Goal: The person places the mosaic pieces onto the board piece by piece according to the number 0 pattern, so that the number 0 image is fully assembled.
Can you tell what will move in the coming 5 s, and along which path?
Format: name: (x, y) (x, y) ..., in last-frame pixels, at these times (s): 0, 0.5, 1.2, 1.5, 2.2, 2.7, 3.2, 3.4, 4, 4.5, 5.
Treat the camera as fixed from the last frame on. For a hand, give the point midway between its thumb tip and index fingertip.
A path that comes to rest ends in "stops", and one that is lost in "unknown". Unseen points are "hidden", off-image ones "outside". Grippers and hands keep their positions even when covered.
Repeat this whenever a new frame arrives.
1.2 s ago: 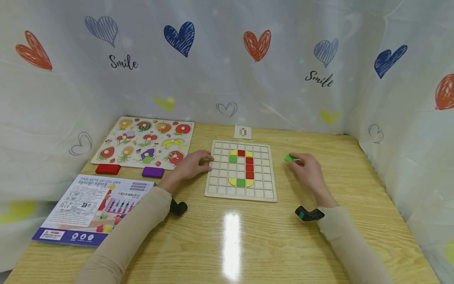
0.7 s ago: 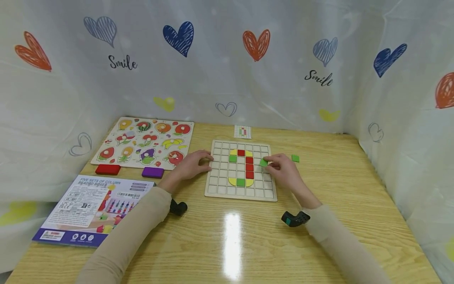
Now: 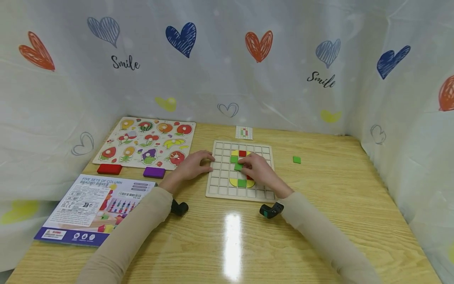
right hand: (237, 167) (234, 167) (233, 167) (233, 167) (236, 164) (265, 166) (296, 164) (297, 161) stops

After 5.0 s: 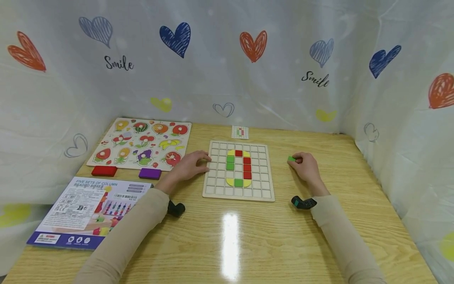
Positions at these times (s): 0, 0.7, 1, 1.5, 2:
green square mosaic tile: (291, 159) (285, 159) (264, 163) (236, 171) (231, 173)
right hand: (290, 159) (282, 160) (262, 163) (236, 172) (231, 174)

